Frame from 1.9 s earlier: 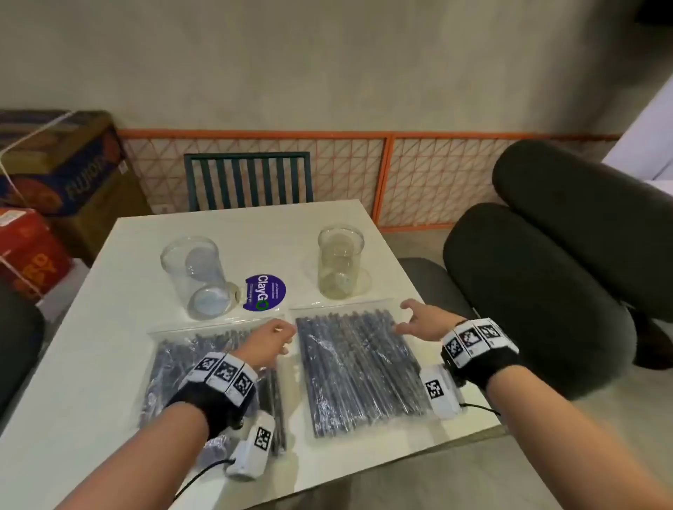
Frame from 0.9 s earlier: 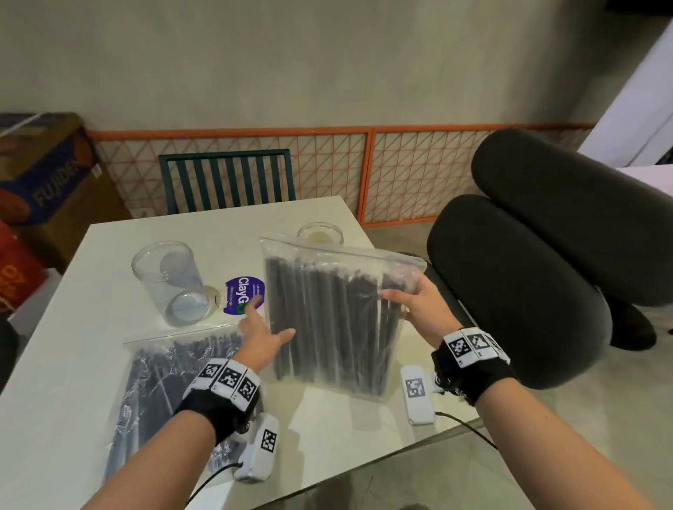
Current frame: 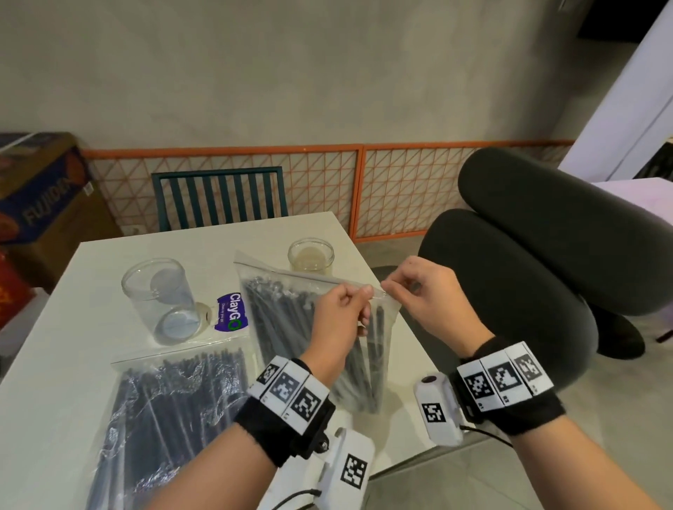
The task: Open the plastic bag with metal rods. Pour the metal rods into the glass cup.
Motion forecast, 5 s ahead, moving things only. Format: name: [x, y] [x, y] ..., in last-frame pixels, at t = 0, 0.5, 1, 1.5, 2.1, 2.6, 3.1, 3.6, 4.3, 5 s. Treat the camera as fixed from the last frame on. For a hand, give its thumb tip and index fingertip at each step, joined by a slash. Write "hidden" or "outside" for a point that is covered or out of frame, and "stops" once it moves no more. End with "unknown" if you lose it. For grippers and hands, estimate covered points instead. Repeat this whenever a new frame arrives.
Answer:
clear plastic zip bag: [310, 331] [316, 333] [334, 340] [339, 342] [329, 333] [318, 338] [322, 341] [327, 331] [324, 346] [319, 346]
bundle of dark metal rods: [308, 336] [314, 338] [331, 347] [334, 352] [326, 340] [316, 344] [317, 347] [324, 333] [322, 348] [322, 336]
left hand: [368, 286]/[370, 300] [377, 296]/[381, 311] [345, 281]/[351, 295] [344, 286]/[353, 299] [309, 272]/[317, 290] [292, 277]/[299, 291] [279, 272]/[277, 276] [265, 320]/[275, 303] [275, 311]/[285, 298] [276, 313]/[285, 318]
right hand: [382, 283]/[385, 284] [392, 280]/[392, 290] [367, 281]/[364, 290] [343, 272]/[336, 275] [319, 266]/[315, 271] [302, 266]/[297, 270] [299, 267]/[294, 274] [377, 283]/[373, 289] [358, 323]/[352, 315] [354, 307]/[356, 312]

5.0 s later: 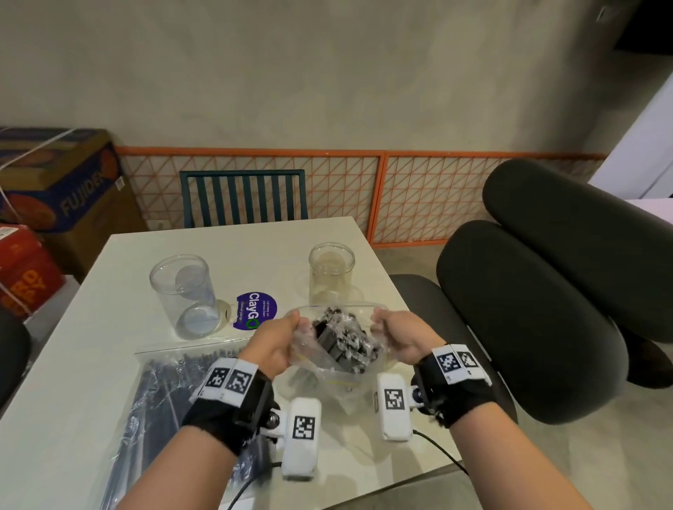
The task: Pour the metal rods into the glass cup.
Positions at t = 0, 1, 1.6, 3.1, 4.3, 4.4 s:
clear plastic zip bag: [339, 352] [334, 357] [334, 346] [335, 375] [309, 275] [285, 270]
bundle of dark metal rods: [342, 342] [334, 334] [334, 326] [333, 341] [301, 321] [289, 323]
left hand: [297, 316]/[306, 321] [312, 347]/[309, 333] [322, 354]/[325, 352] [300, 356]/[313, 352] [301, 274]/[311, 298] [294, 283]/[315, 291]
right hand: [374, 315]/[377, 321] [361, 345]/[366, 334] [364, 357]/[365, 343] [369, 329]/[363, 337] [319, 256]/[313, 277] [297, 258]/[306, 282]

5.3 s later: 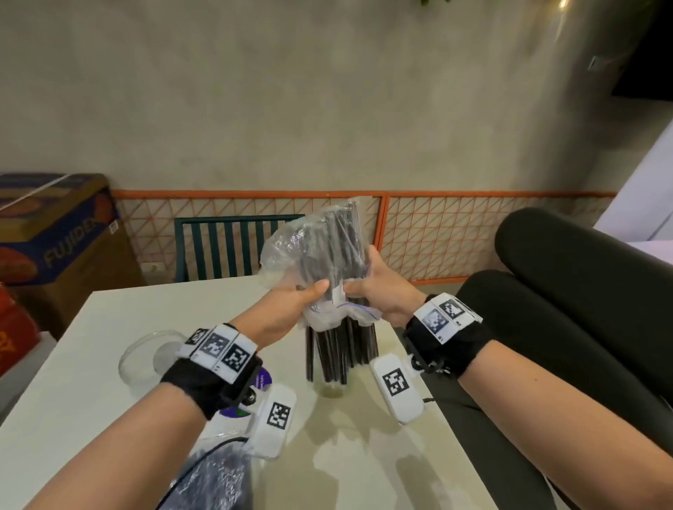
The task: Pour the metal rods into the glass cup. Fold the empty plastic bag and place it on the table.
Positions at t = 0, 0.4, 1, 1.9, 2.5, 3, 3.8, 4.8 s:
clear plastic zip bag: [324, 258] [322, 229] [318, 236] [332, 249] [318, 264] [335, 281] [335, 272] [375, 269]
bundle of dark metal rods: [339, 294] [340, 246] [335, 256] [343, 265] [328, 273] [336, 289] [341, 319] [341, 319]
left hand: [326, 283]/[334, 273] [331, 243]/[331, 226] [324, 245]/[313, 235] [340, 256]/[337, 248] [338, 274]/[327, 272] [338, 310]/[332, 264] [335, 269]/[336, 247] [346, 232]/[362, 239]
right hand: [340, 290]/[341, 249] [341, 253]/[347, 209] [328, 259]/[336, 222] [342, 269]/[356, 234] [325, 284]/[339, 248] [341, 298]/[359, 248] [336, 277]/[356, 231] [413, 287]/[431, 220]

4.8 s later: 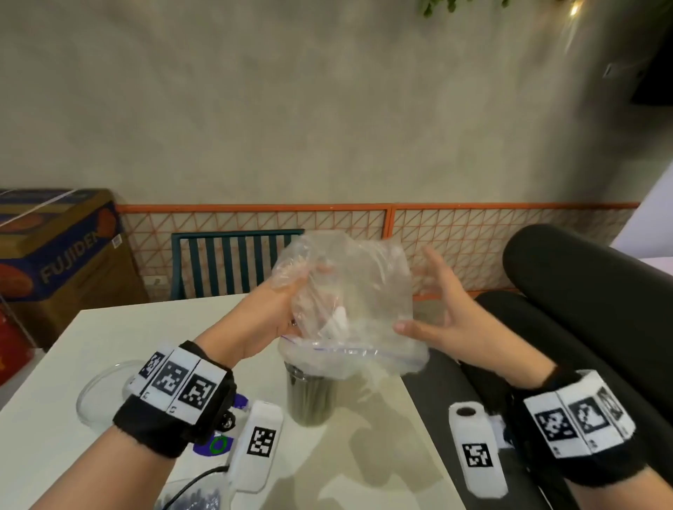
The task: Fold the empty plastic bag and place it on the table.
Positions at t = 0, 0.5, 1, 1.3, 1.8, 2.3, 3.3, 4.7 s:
clear plastic zip bag: [349, 303] [377, 407] [379, 437] [391, 425] [368, 402] [410, 422] outside outside
left hand: [315, 261]/[336, 267] [364, 425]/[366, 388] [363, 394]/[359, 373] [356, 357]/[363, 358] [300, 326]/[319, 321] [387, 498]/[371, 466] outside/[288, 486] outside/[309, 452]
right hand: [392, 325]/[416, 245] [374, 318]/[379, 334] [364, 330]/[373, 343] [430, 387]/[422, 312] [427, 447]/[428, 456] [441, 370]/[432, 380] outside/[433, 507] outside/[324, 477]

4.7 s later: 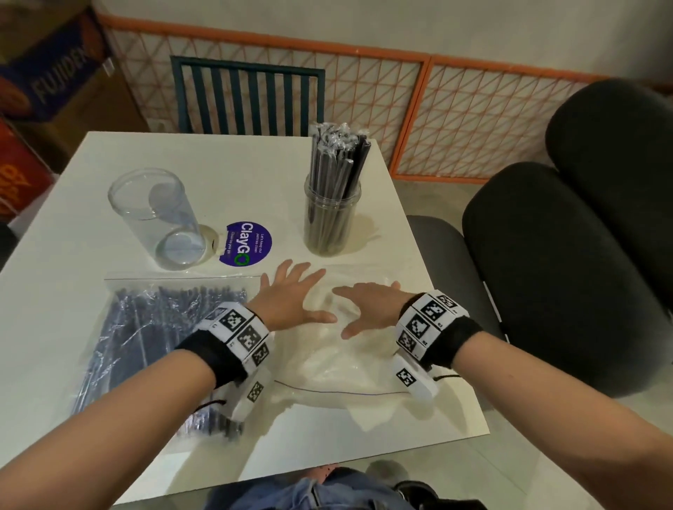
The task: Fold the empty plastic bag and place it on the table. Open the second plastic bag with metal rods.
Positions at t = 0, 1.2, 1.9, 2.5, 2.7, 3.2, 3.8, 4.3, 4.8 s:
clear plastic zip bag: [342, 339] outside stops
clear plastic zip bag: [163, 347] [26, 289] outside outside outside [30, 290] [39, 297] [46, 300] [59, 299]
bundle of dark metal rods: [161, 350] outside outside outside outside outside outside outside [13, 312]
left hand: [336, 320]/[324, 267] [62, 193]/[99, 231] [104, 226]/[86, 246] [112, 238]/[102, 264] [110, 241]/[105, 272] [92, 239]/[87, 262] [55, 232]/[61, 253] [22, 237]/[23, 261] outside
right hand: [340, 336]/[336, 287] [143, 279]/[148, 262] [100, 249]/[112, 205] [144, 221]/[143, 241] [131, 226]/[129, 234] [157, 204]/[154, 208] [110, 192]/[101, 194] [92, 189]/[76, 198] [107, 175]/[105, 183]

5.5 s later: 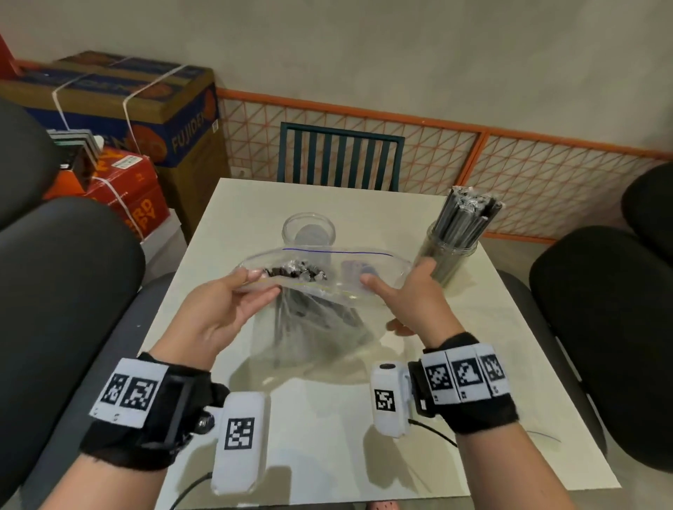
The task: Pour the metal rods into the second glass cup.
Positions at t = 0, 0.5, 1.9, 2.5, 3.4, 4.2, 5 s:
clear plastic zip bag: [319, 310] [306, 317] [316, 341] [312, 350] [312, 335] [326, 139] [313, 177]
bundle of dark metal rods: [312, 313] [301, 311] [310, 317] [303, 323] [300, 328] [330, 190] [311, 192]
left hand: [252, 271]/[264, 274] [261, 283]/[263, 295] [284, 332]/[295, 325] [269, 326]/[282, 326] [275, 331]/[282, 332] [319, 161]/[324, 155] [308, 203]/[290, 174]
right hand: [362, 275]/[408, 263] [341, 291]/[342, 282] [346, 331]/[332, 310] [351, 313]/[340, 311] [332, 322]/[332, 329] [326, 149]/[360, 125] [320, 205]/[328, 181]

